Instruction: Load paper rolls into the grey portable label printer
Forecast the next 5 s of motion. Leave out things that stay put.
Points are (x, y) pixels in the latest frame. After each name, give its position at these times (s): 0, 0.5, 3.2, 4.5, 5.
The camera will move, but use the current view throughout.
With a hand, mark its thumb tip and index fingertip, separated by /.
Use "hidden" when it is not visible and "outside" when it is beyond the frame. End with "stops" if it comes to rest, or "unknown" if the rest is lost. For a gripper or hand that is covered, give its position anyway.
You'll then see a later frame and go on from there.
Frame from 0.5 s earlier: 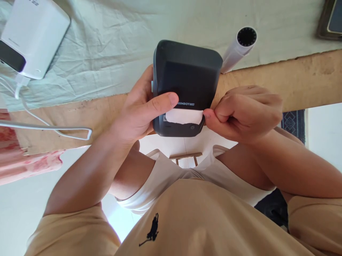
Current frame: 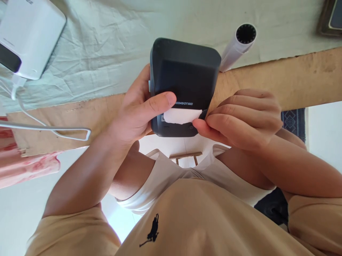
white paper roll with narrow core: hidden hidden (190, 77) (296, 8) (296, 8)
thin white paper roll with wide black core: (237, 48) (237, 48) (237, 48) (237, 48) (229, 55)
left hand: (175, 86)/(176, 83) (176, 69)/(172, 71) unknown
right hand: (195, 122)/(218, 126) (194, 120)/(221, 125) (191, 89)/(185, 58) (225, 73)/(235, 23) (225, 73)/(213, 30)

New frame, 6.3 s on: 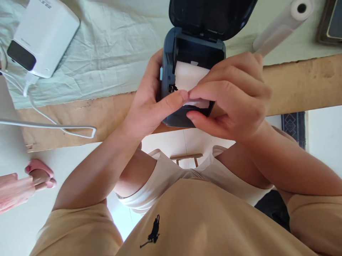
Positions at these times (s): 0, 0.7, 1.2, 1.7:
left hand: (177, 100)/(182, 59) (184, 85)/(190, 52) (180, 86)/(181, 59) (196, 93)/(188, 65)
right hand: (191, 105)/(191, 95) (216, 89)/(223, 53) (207, 98)/(209, 63) (206, 96)/(203, 80)

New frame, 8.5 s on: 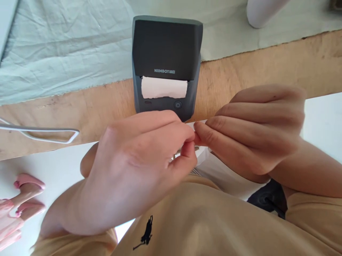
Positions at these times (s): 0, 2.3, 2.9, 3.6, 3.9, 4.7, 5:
left hand: (180, 131)/(178, 155) (165, 138)/(164, 145) unknown
right hand: (200, 131)/(219, 141) (188, 151)/(214, 146) (188, 150)/(214, 145) (192, 150)/(219, 145) (192, 157)/(221, 147) (190, 170)/(221, 146) (182, 167)/(223, 139)

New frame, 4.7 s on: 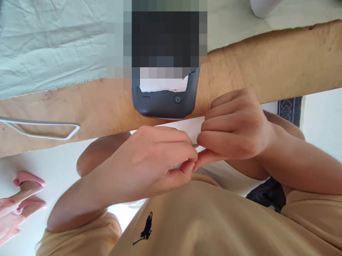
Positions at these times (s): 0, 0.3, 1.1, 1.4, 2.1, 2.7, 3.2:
left hand: (185, 154)/(181, 170) (181, 153)/(179, 170) (192, 149)/(192, 156) (199, 153)/(184, 162) (193, 157)/(197, 172) (187, 159)/(186, 175) (185, 162)/(183, 175)
right hand: (190, 167)/(222, 142) (182, 163)/(224, 136) (193, 176)/(224, 147) (195, 171)/(225, 146) (198, 171)/(222, 146) (189, 174)/(219, 143) (183, 177)/(221, 146)

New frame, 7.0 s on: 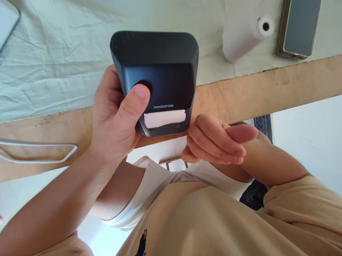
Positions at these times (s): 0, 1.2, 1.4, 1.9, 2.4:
grey portable label printer: (158, 83) (169, 76) (166, 76) (168, 81) (164, 75)
left hand: (150, 82)/(138, 81) (93, 26)/(142, 53) outside/(154, 40) (122, 66)/(144, 93) (128, 79)/(157, 77)
right hand: (256, 133)/(242, 153) (187, 113)/(210, 108) (188, 111)/(209, 106) (184, 122)/(212, 104) unknown

